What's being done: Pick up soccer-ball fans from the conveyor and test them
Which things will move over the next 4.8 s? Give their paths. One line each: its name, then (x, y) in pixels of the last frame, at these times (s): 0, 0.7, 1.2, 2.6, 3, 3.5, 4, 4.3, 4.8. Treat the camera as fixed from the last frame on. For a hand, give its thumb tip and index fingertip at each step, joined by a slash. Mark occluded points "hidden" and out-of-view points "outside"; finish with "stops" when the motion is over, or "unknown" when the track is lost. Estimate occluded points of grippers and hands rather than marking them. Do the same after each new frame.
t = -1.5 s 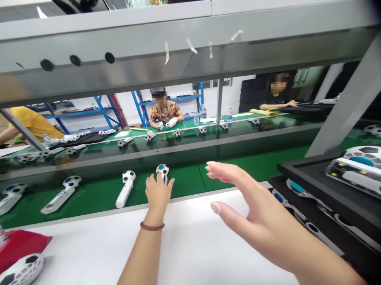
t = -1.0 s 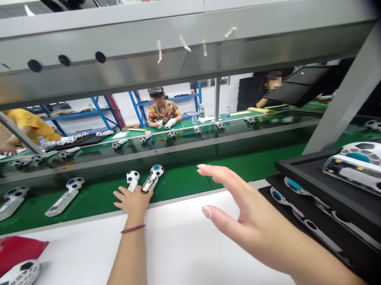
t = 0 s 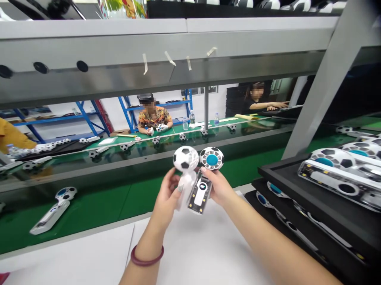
white soccer-ball handheld fan: (205, 180) (202, 191) (193, 189) stops
left hand: (180, 187)/(177, 171) (153, 177)/(175, 182) (178, 191)/(172, 184) (179, 200)/(176, 189) (177, 198)/(173, 188) (178, 200)/(173, 189) stops
right hand: (200, 167)/(198, 164) (196, 173)/(196, 170) (190, 192)/(191, 177) (190, 202)/(189, 188) (190, 202)/(188, 189) (190, 200)/(189, 188) (190, 205)/(189, 188) stops

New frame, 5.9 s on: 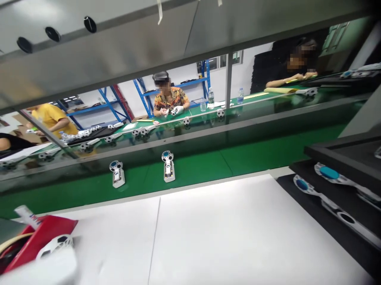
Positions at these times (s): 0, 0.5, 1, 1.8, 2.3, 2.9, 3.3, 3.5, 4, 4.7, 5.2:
white soccer-ball handheld fan: (168, 166) (168, 166) (168, 166) (191, 162) (203, 161) (229, 172) (220, 179) stops
white soccer-ball handheld fan: (117, 173) (117, 173) (117, 173) (139, 164) hidden hidden (200, 182) (203, 183) (205, 183) (208, 185) (207, 186)

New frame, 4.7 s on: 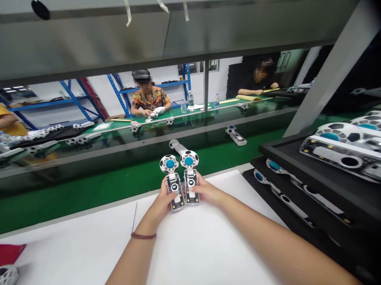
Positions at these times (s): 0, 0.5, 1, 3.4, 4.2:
white soccer-ball handheld fan: (190, 178) (191, 177) (191, 178) hidden (198, 157)
white soccer-ball handheld fan: (173, 183) (173, 184) (173, 183) (26, 205) (140, 179)
right hand: (188, 189)/(188, 172) (188, 191)/(188, 173) (188, 191)/(188, 173) (262, 119)/(248, 120) (199, 153)/(193, 141)

